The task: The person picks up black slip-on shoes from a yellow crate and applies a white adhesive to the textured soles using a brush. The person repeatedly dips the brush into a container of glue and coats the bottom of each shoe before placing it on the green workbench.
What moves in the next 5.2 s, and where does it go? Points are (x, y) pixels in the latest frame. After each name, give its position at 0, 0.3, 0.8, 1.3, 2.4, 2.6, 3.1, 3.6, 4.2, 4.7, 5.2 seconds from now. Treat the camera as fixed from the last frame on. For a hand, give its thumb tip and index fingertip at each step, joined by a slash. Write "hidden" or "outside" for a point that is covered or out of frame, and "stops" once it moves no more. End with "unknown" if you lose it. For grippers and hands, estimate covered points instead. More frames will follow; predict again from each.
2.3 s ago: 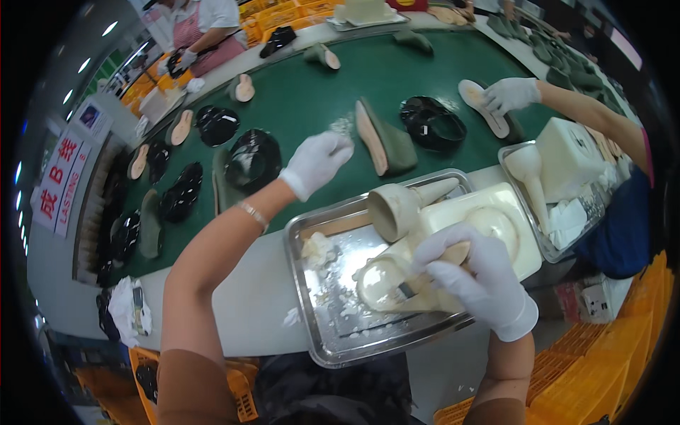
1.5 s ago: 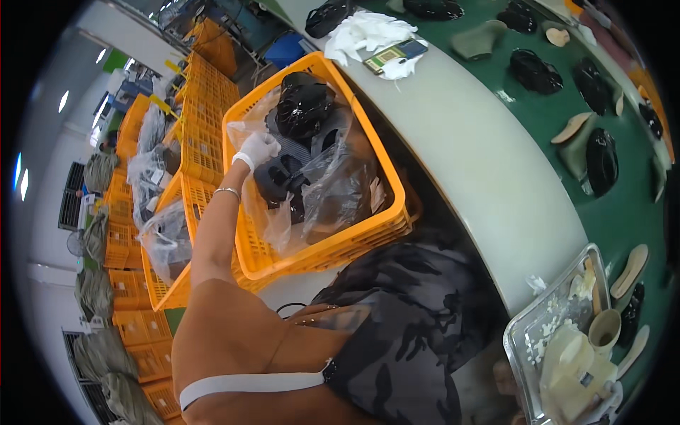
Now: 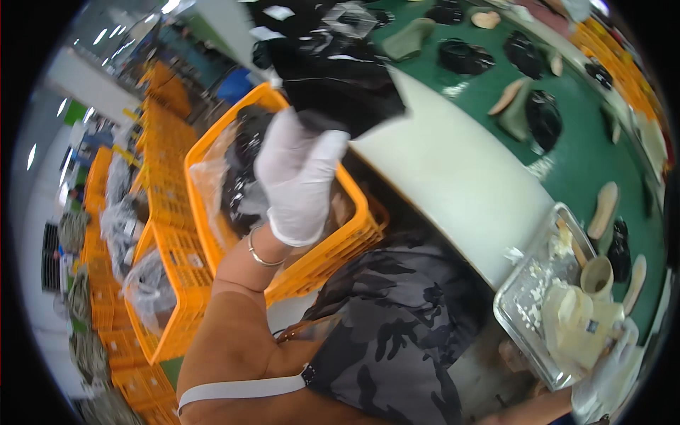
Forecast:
wooden-handled glue brush: (606, 331) (602, 332) (600, 342) (592, 323) (597, 308) (592, 319) (596, 322) (565, 340) (588, 341) (555, 338) (559, 324)
glossy black shoe upper: (331, 69) (455, 146) (428, 156) (443, 161) (520, 307) (518, 305) (502, 295) (499, 266) (523, 267) (529, 242) (530, 216)
left hand: (328, 136)/(317, 93) (412, 136)/(432, 122) (377, 138)/(407, 123) (450, 145)/(466, 132) (515, 307)/(514, 322) (521, 303)/(515, 318) (517, 279)/(511, 298) (520, 245)/(518, 264) (522, 263)/(521, 274) (527, 251)/(528, 260) (534, 227)/(539, 234)
right hand: (623, 335)/(624, 325) (625, 333)/(625, 324) (621, 346)/(621, 336) (613, 334)/(614, 328) (599, 326)/(591, 312) (594, 327)/(588, 318) (606, 346)/(601, 325) (575, 369)/(572, 354) (597, 384)/(602, 364) (576, 362)/(573, 348) (576, 337)/(575, 329)

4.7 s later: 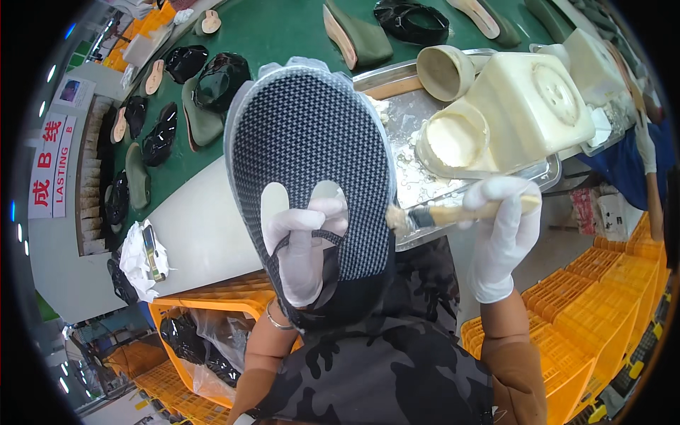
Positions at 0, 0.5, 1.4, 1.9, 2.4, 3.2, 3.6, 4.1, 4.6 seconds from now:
wooden-handled glue brush: (457, 214) (438, 201) (442, 176) (444, 152) (436, 182) (454, 269) (426, 212) (485, 114) (512, 85)
glossy black shoe upper: (317, 191) (296, 169) (276, 94) (247, 166) (241, 236) (223, 268) (227, 235) (301, 154) (300, 164)
left hand: (304, 223)/(315, 226) (282, 200)/(294, 193) (238, 167)/(291, 111) (258, 252)/(300, 161) (244, 257)/(295, 166) (251, 291)/(275, 207) (259, 288)/(275, 203) (262, 203)/(294, 173) (288, 208)/(290, 196)
right hand: (522, 195)/(499, 184) (480, 179)/(469, 172) (407, 203)/(375, 183) (476, 171)/(481, 136) (424, 183)/(450, 132) (528, 239)/(493, 205) (435, 204)/(445, 183) (533, 103)/(534, 84) (540, 45)/(528, 48)

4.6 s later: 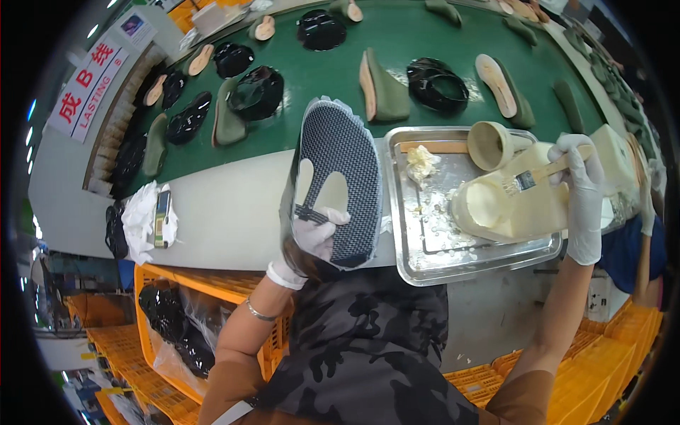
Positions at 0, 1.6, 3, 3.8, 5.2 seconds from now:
wooden-handled glue brush: (544, 172) (558, 181) (557, 161) (557, 161) (534, 198)
glossy black shoe upper: (335, 186) (387, 105) stops
glossy black shoe upper: (163, 309) (163, 309) (156, 307) (162, 307) (287, 207)
left hand: (333, 222)/(339, 212) (452, 95)/(455, 90) (167, 315)/(159, 316) (157, 317)/(148, 310) (286, 202)/(284, 189)
right hand: (573, 146)/(564, 146) (563, 173)/(560, 166) (566, 135)/(565, 118) (570, 146)/(570, 130) (553, 193)/(551, 186)

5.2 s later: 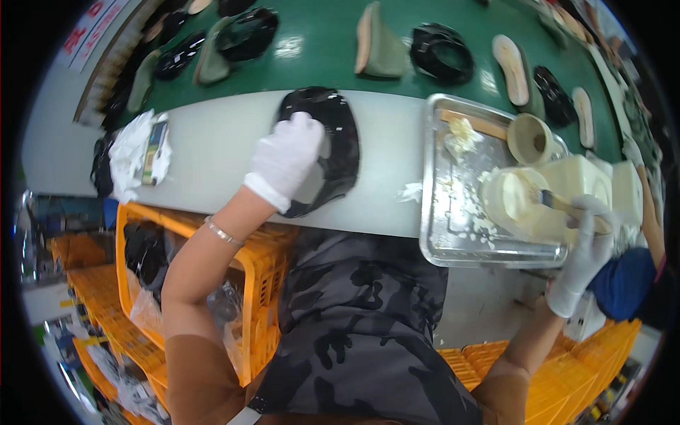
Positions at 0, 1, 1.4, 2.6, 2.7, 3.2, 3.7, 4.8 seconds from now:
wooden-handled glue brush: (568, 208) (546, 216) (514, 219) (525, 259) (521, 266) (520, 247) (526, 236) hidden
glossy black shoe upper: (321, 149) (407, 257) (398, 282) (392, 231) (396, 226) (397, 206) (408, 192) (482, 122)
left hand: (308, 144)/(309, 129) (419, 239)/(424, 246) (424, 278)/(429, 270) (388, 219)/(402, 210) (384, 213)/(395, 200) (375, 198)/(383, 181) (384, 178)/(399, 162) (386, 126)/(418, 97)
right hand: (586, 210)/(586, 203) (571, 234)/(563, 206) (511, 235)/(506, 206) (554, 276)/(540, 254) (550, 283)/(537, 261) (558, 262)/(556, 249) (568, 253)/(569, 241) (463, 236)/(462, 206)

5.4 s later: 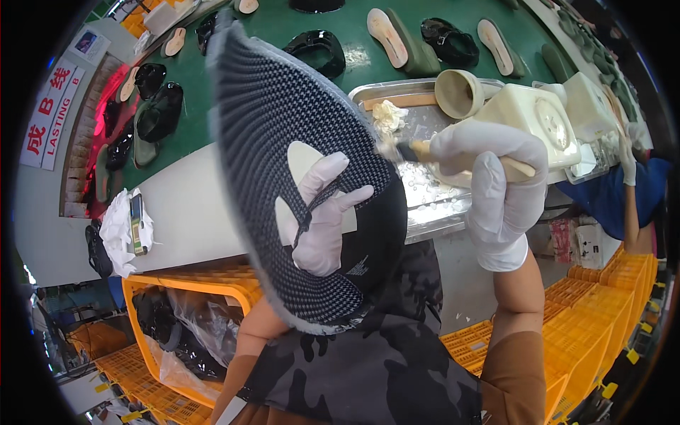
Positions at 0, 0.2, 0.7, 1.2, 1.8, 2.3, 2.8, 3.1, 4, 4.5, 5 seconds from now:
wooden-handled glue brush: (446, 155) (462, 186) (463, 198) (464, 211) (443, 250) (435, 222) (433, 193) (417, 145) (536, 97) (521, 101) (488, 166)
glossy black shoe upper: (308, 181) (342, 186) (348, 188) (312, 199) (275, 218) (306, 200) (305, 188) (299, 187) (181, 213) (164, 189) (235, 132)
left hand: (287, 251)/(313, 163) (311, 233)/(316, 159) (320, 265)/(322, 179) (308, 280)/(309, 190) (299, 257)/(303, 202) (299, 257)/(310, 197) (266, 231)/(299, 166) (250, 222)/(285, 164) (176, 214)/(186, 198) (187, 211)/(182, 194) (279, 175)/(273, 164)
right hand: (483, 155)/(472, 131) (493, 165)/(480, 150) (468, 183)/(467, 164) (474, 212)/(472, 184) (462, 256)/(461, 225) (440, 217)/(457, 195) (444, 187)/(453, 171) (436, 141)/(443, 123) (560, 85)/(549, 74) (552, 81)/(541, 71) (509, 173)/(511, 164)

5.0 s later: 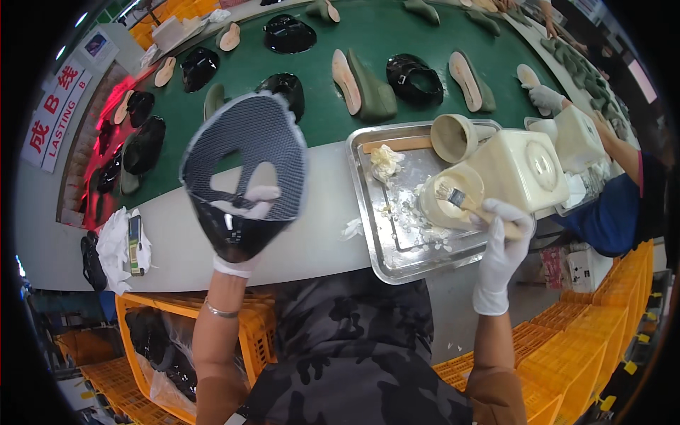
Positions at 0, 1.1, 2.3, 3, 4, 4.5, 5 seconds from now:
wooden-handled glue brush: (480, 211) (469, 225) stops
glossy black shoe upper: (244, 172) (297, 201) (487, 67) (480, 87) (480, 87) (480, 87) (474, 87)
left hand: (283, 214)/(277, 202) (331, 230)/(334, 227) (310, 161)/(307, 152) (307, 155)/(303, 148) (159, 350)/(146, 347) (145, 333)/(133, 335) (142, 337)/(137, 344)
right hand: (500, 217)/(503, 208) (366, 271)/(329, 271) (505, 75)/(509, 67) (434, 152)/(424, 129) (311, 248)/(304, 240) (372, 243)/(358, 226) (508, 109)/(508, 109)

